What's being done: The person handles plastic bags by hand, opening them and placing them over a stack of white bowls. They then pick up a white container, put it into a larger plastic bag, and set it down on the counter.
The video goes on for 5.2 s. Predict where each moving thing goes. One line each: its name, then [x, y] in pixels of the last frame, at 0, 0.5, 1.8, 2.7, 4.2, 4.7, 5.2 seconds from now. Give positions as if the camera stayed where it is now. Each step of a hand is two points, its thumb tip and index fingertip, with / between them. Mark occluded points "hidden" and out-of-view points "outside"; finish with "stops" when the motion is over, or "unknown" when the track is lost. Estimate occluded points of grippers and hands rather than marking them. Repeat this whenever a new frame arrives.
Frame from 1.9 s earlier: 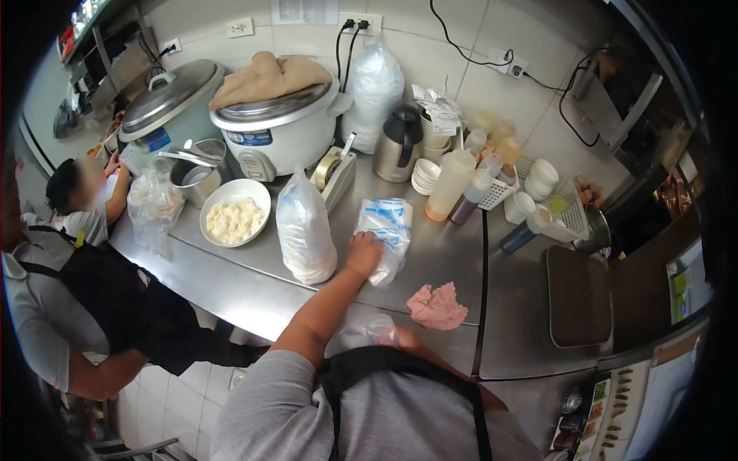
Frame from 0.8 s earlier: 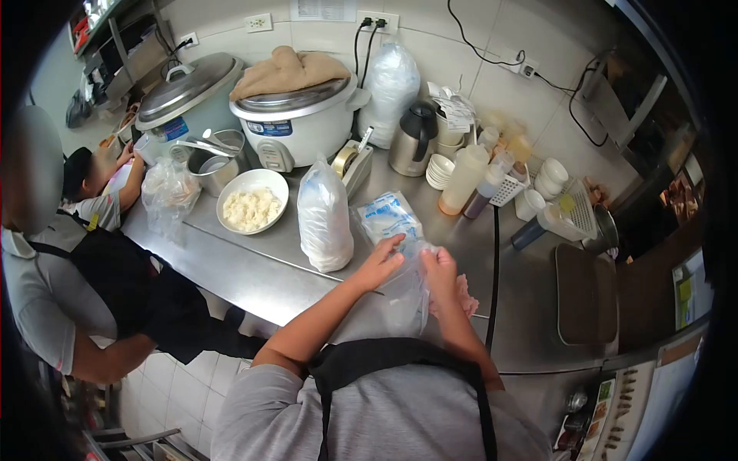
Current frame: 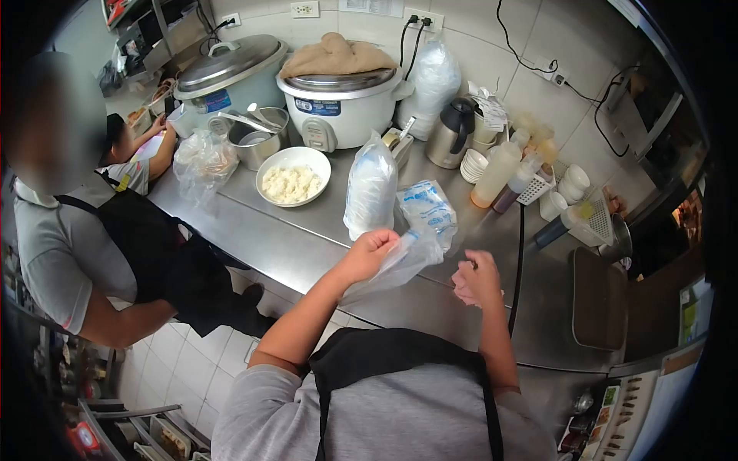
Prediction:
plastic-wrapped stack of white bowls: [371, 192] [371, 192] [371, 192] [371, 192] [371, 192] [382, 210] [394, 225]
clear plastic bag: [398, 263] [361, 270] [320, 273] [315, 269] [378, 182] [386, 202] [402, 223]
left hand: [398, 243]/[401, 249] [350, 236]/[368, 255] [373, 246]/[377, 238] [367, 198]/[376, 215] [341, 189]/[363, 190] [348, 210]/[356, 213] [348, 228]/[348, 226]
right hand: [460, 272]/[465, 256] [410, 248]/[411, 245] [386, 247]/[378, 249] [389, 238]/[380, 254] [376, 177]/[367, 185] [387, 199]/[379, 203] [405, 221]/[396, 216]

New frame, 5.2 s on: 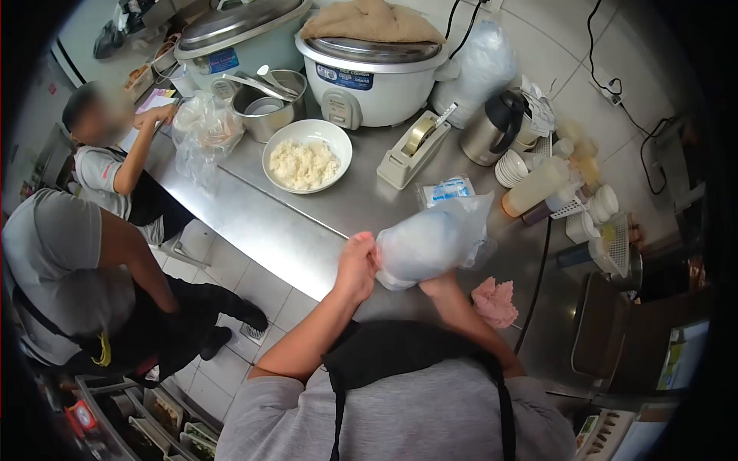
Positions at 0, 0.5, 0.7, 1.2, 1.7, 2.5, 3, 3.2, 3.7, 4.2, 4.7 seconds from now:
plastic-wrapped stack of white bowls: [427, 245] [412, 243] [397, 243] [407, 236] [410, 230] [411, 219] stops
blue-printed pack of plastic bags: [449, 196] [449, 196] [449, 196] [449, 196] [449, 196] [456, 218] [459, 223] stops
clear plastic bag: [435, 240] [420, 227] [401, 229] [409, 228] [413, 226] [413, 213] stops
clear plastic bag: hidden hidden hidden hidden hidden hidden [474, 307] [505, 360] [472, 366] [468, 374] [520, 323]
left hand: [371, 238]/[371, 235] [378, 243]/[381, 245] [359, 212]/[370, 221] [365, 218]/[376, 224] [385, 244]/[392, 247] [409, 291]/[412, 296] [471, 273]/[476, 276] [478, 294]/[474, 301] [493, 357]/[516, 324] [470, 366]/[472, 358] [514, 325]/[520, 321]
right hand: [438, 236]/[428, 228] [410, 215]/[424, 194] [403, 228]/[415, 217] [448, 248]/[469, 212] [505, 321]/[497, 310] [475, 264]/[482, 246] [441, 326]/[443, 325] [521, 367]/[516, 363] [517, 368]/[519, 362] [518, 372]/[524, 366] [527, 372]/[521, 347]

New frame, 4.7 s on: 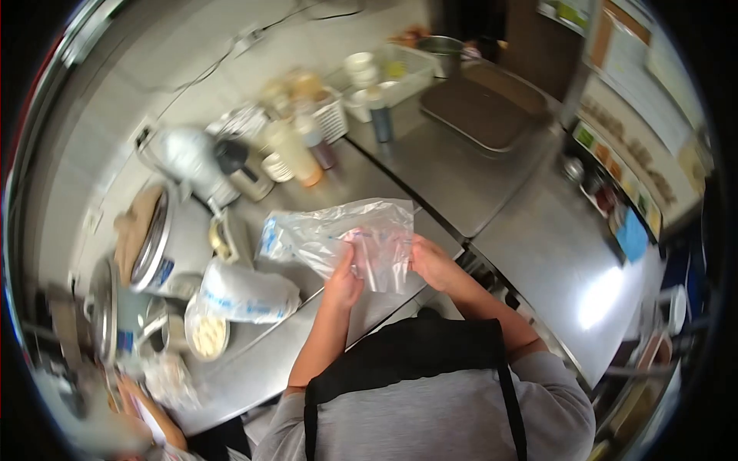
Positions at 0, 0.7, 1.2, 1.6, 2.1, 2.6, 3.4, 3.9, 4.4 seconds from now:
plastic-wrapped stack of white bowls: [251, 294] [251, 294] [251, 294] [251, 294] [251, 294] [251, 294] [251, 294] [251, 294] [265, 286]
clear plastic bag: [352, 237] [265, 282] [281, 301] [285, 328] [286, 368] [247, 364] [183, 302] [244, 292] [259, 286]
left hand: [349, 245]/[358, 233] [289, 321]/[274, 308] [284, 330]/[262, 320] [278, 331]/[274, 323] [279, 332]/[280, 332] [193, 353]/[206, 357] [174, 306]/[181, 291] [230, 301]/[237, 291] [254, 307]/[254, 303]
right hand: [408, 244]/[390, 237] [277, 305]/[268, 277] [287, 301]/[293, 299] [283, 323]/[292, 322] [288, 331]/[295, 326] [254, 337]/[250, 331] [208, 255]/[212, 262] [255, 268]/[258, 276] [259, 244]/[263, 244]

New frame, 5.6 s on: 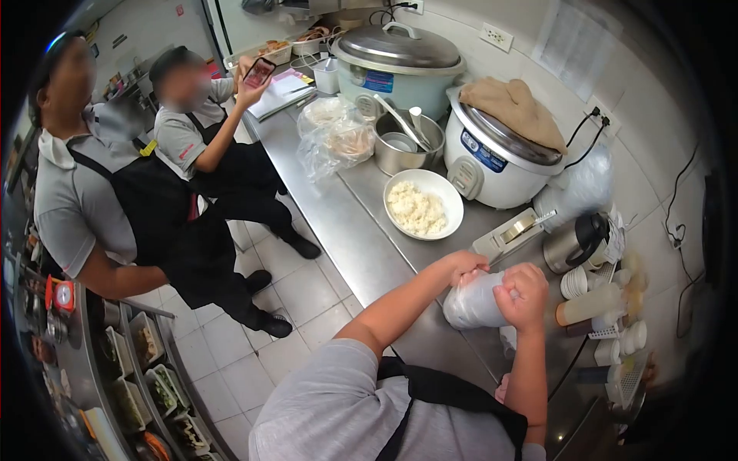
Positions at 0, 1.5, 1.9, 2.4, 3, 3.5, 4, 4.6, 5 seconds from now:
plastic-wrapped stack of white bowls: [481, 301] [486, 294] [493, 289] stops
blue-printed pack of plastic bags: [509, 335] [509, 335] [509, 335] [527, 310] [516, 316] stops
clear plastic bag: [487, 297] [493, 288] [499, 283] stops
clear plastic bag: hidden hidden hidden hidden [490, 352] [504, 338] [466, 336] [454, 332] [421, 349]
left hand: [486, 259]/[483, 269] [445, 272]/[450, 285] [452, 269]/[462, 280] [450, 317]/[448, 331] [498, 375]/[504, 361] [501, 356]/[506, 343] [474, 348]/[467, 343] [467, 365]/[461, 345] [454, 341]/[447, 346]
right hand: [500, 288]/[513, 291] [548, 339]/[559, 329] [522, 380]/[527, 376] [525, 340]/[529, 339] [523, 375]/[527, 371] [512, 371]/[518, 358] [481, 369]/[509, 352] [477, 357]/[479, 359] [454, 363]/[454, 368]

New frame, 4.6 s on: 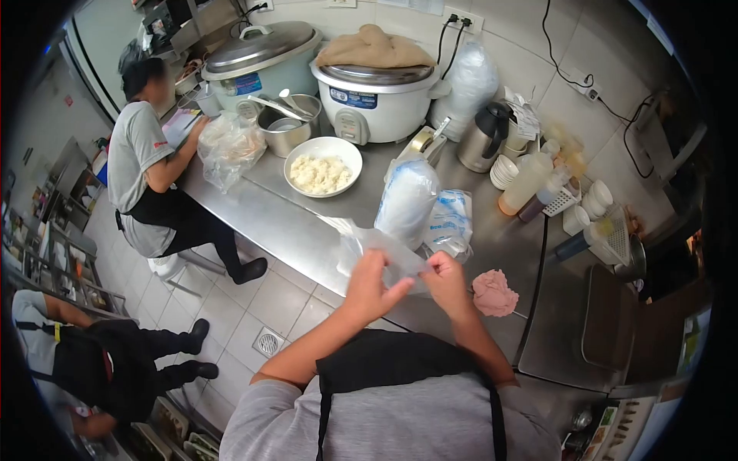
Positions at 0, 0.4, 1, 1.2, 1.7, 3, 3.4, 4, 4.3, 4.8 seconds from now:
clear plastic bag: [378, 251] [349, 282] [318, 293] [330, 294] [350, 261] [408, 166] [400, 164] [412, 180] [425, 184] [425, 179]
clear plastic bag: hidden hidden hidden hidden hidden [385, 259] [379, 239] [380, 255] [393, 284] [387, 274]
left hand: [403, 275]/[388, 259] [381, 259]/[380, 268] [396, 287]/[386, 272] [398, 287]/[390, 283] [370, 255]/[365, 264] [386, 205]/[398, 192] [390, 188]/[396, 183] [375, 206]/[385, 219] [400, 232]/[405, 241] [388, 224]/[391, 234]
right hand: [417, 267]/[422, 269] [394, 280]/[398, 285] [392, 271]/[401, 277] [401, 264]/[404, 275] [381, 276]/[385, 250] [406, 157]/[400, 164] [408, 172]/[404, 180] [425, 204]/[422, 211] [440, 223]/[431, 233] [439, 204]/[434, 205]

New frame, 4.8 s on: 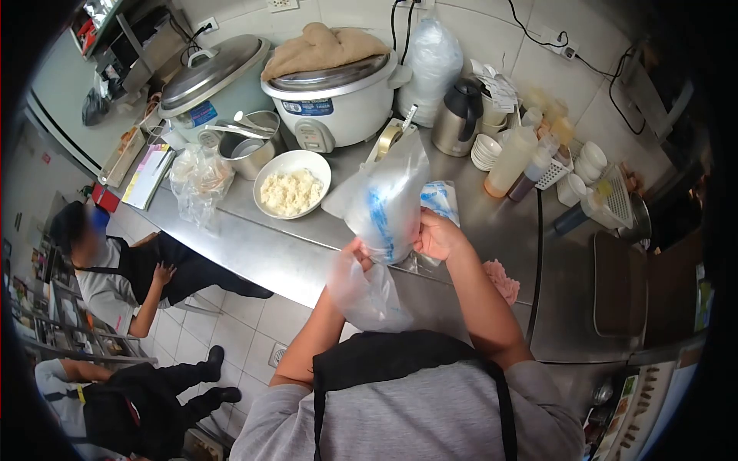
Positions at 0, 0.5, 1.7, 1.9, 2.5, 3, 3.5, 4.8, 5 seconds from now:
clear plastic bag: [369, 295] [361, 288] [355, 290] [339, 286] [363, 291] [382, 296] [414, 326] [372, 191] [374, 216]
left hand: [361, 242]/[366, 252] [358, 249]/[359, 256] [355, 249]/[346, 236] [380, 273]/[379, 257] [397, 287]/[385, 286] [379, 262]/[380, 275] [394, 321]/[393, 312] [352, 213]/[365, 210] [355, 228]/[365, 225]
right hand: [413, 209]/[408, 211] [406, 216]/[399, 221] [437, 289]/[443, 274] [379, 294]/[378, 286] [392, 293]/[399, 290] [407, 290]/[417, 265] [441, 275]/[437, 280] [389, 197]/[383, 192] [393, 207]/[387, 212]

